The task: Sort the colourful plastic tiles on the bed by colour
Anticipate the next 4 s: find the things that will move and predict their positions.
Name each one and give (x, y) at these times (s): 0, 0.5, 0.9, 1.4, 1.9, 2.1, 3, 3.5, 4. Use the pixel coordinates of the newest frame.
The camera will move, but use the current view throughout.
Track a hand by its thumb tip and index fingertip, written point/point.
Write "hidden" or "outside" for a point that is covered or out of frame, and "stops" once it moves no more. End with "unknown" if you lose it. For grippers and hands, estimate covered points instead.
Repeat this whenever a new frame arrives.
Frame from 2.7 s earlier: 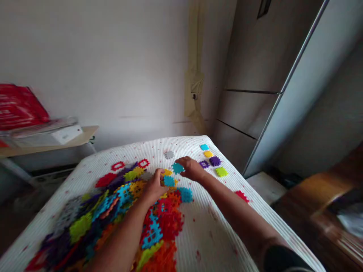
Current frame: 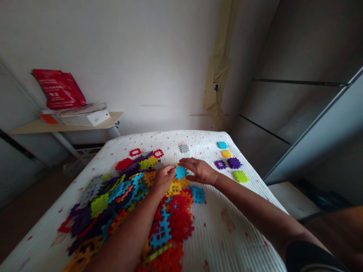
solid light blue square tile: (181, 172) (208, 141) (223, 142) stops
left hand: (176, 168)/(178, 169) (179, 173)/(181, 169) (180, 173)/(182, 173) (179, 173)/(182, 173) (178, 174)/(183, 174) (178, 174)/(183, 174) (142, 179)/(150, 180) (154, 193)/(154, 197) (160, 194)/(162, 189)
right hand: (188, 178)/(178, 166) (211, 147)/(208, 136) (227, 146)/(222, 136) (226, 147)/(220, 139) (225, 146)/(220, 140) (225, 146)/(221, 139) (203, 180)/(196, 178) (198, 181)/(195, 181) (199, 181)/(195, 181)

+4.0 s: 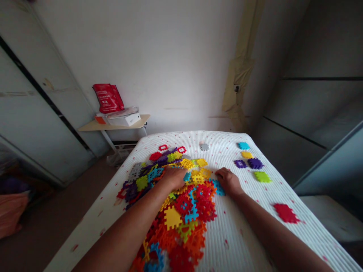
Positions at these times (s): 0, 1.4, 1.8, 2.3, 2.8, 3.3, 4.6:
solid light blue square tile: (187, 178) (189, 175) (201, 178) (203, 179) (214, 163) (244, 143) hidden
solid light blue square tile: hidden hidden hidden hidden (206, 173) (204, 170) (244, 143)
left hand: (185, 182)/(187, 178) (189, 182)/(188, 171) (201, 186)/(199, 174) (201, 181)/(199, 178) (201, 179)/(198, 176) (200, 182)/(199, 185) (198, 182)/(199, 185)
right hand: (219, 176)/(215, 176) (211, 180)/(210, 176) (208, 178)/(208, 176) (204, 186)/(203, 176) (218, 169)/(212, 157) (248, 147)/(244, 139) (245, 146)/(239, 139)

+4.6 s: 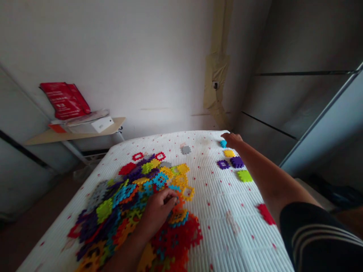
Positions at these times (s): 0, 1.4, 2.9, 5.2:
heap of colourful plastic tiles: (136, 212) (136, 212) (136, 229) (139, 238)
left hand: (176, 198)/(178, 200) (165, 221)/(170, 216) unknown
right hand: (226, 144)/(220, 137) (185, 214)/(181, 212) (176, 194)/(171, 187) (166, 218)/(167, 217)

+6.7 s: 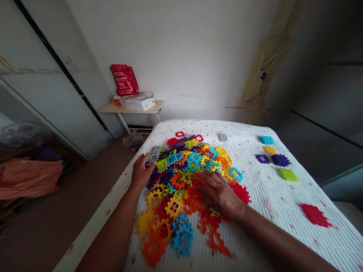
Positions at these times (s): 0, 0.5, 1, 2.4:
left hand: (155, 163)/(151, 155) (158, 159)/(160, 156) (157, 160)/(158, 155) (163, 172)/(165, 167)
right hand: (203, 195)/(197, 190) (233, 180)/(230, 171) (226, 186)/(223, 174) (229, 185)/(226, 173)

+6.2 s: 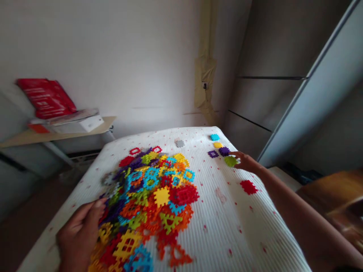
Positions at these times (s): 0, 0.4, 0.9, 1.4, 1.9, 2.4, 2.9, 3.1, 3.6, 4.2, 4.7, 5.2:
solid lime green square tile: hidden hidden hidden hidden hidden hidden hidden (116, 209) (116, 202) (114, 193) hidden hidden
heap of colourful plastic tiles: (143, 204) (143, 204) (143, 204) (143, 204) (143, 204) (143, 204) (143, 212) (142, 212) (143, 208) stops
left hand: (101, 203)/(103, 200) (96, 205)/(101, 200) (110, 205)/(115, 199) (110, 206)/(113, 199) (109, 207)/(115, 205) (109, 211)/(116, 199) (111, 218)/(118, 206) (114, 218)/(118, 209) (108, 204)/(113, 199) (112, 190)/(120, 184) (152, 161)/(146, 157) (154, 160)/(150, 157)
right hand: (237, 165)/(229, 154) (222, 174)/(217, 165) (194, 189)/(190, 188) stops

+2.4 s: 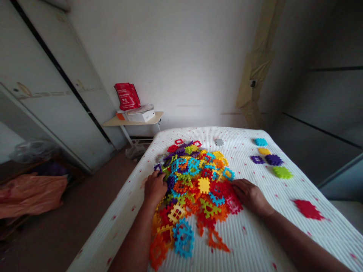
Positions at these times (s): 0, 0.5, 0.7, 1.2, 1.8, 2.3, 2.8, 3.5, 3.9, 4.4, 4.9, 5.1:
solid lime green square tile: hidden hidden (166, 182) (168, 177) (169, 170) hidden hidden (193, 167) (199, 189) (202, 195) stops
solid lime green square tile: (191, 150) (191, 150) (191, 150) (191, 150) (191, 150) hidden hidden (195, 159) (202, 178) (207, 181) (278, 164) (285, 166)
left hand: (162, 182)/(166, 175) (163, 187)/(167, 181) (165, 188)/(167, 183) (164, 176)/(166, 174) (169, 166)/(172, 164) (193, 153)/(188, 148) (195, 152)/(192, 148) (195, 158)/(195, 156) (203, 178)/(202, 173) (207, 185)/(207, 176) (205, 188)/(203, 183) (205, 188)/(202, 182)
right hand: (235, 187)/(229, 187) (234, 187)/(230, 187) (235, 187)/(230, 187) (235, 187)/(230, 187) (234, 187)/(230, 186) (235, 186)/(230, 187) (235, 186)/(230, 187) (234, 185)/(230, 187) (230, 189)/(226, 181) (210, 192)/(206, 175) (281, 173)/(277, 158) (294, 173)/(285, 160)

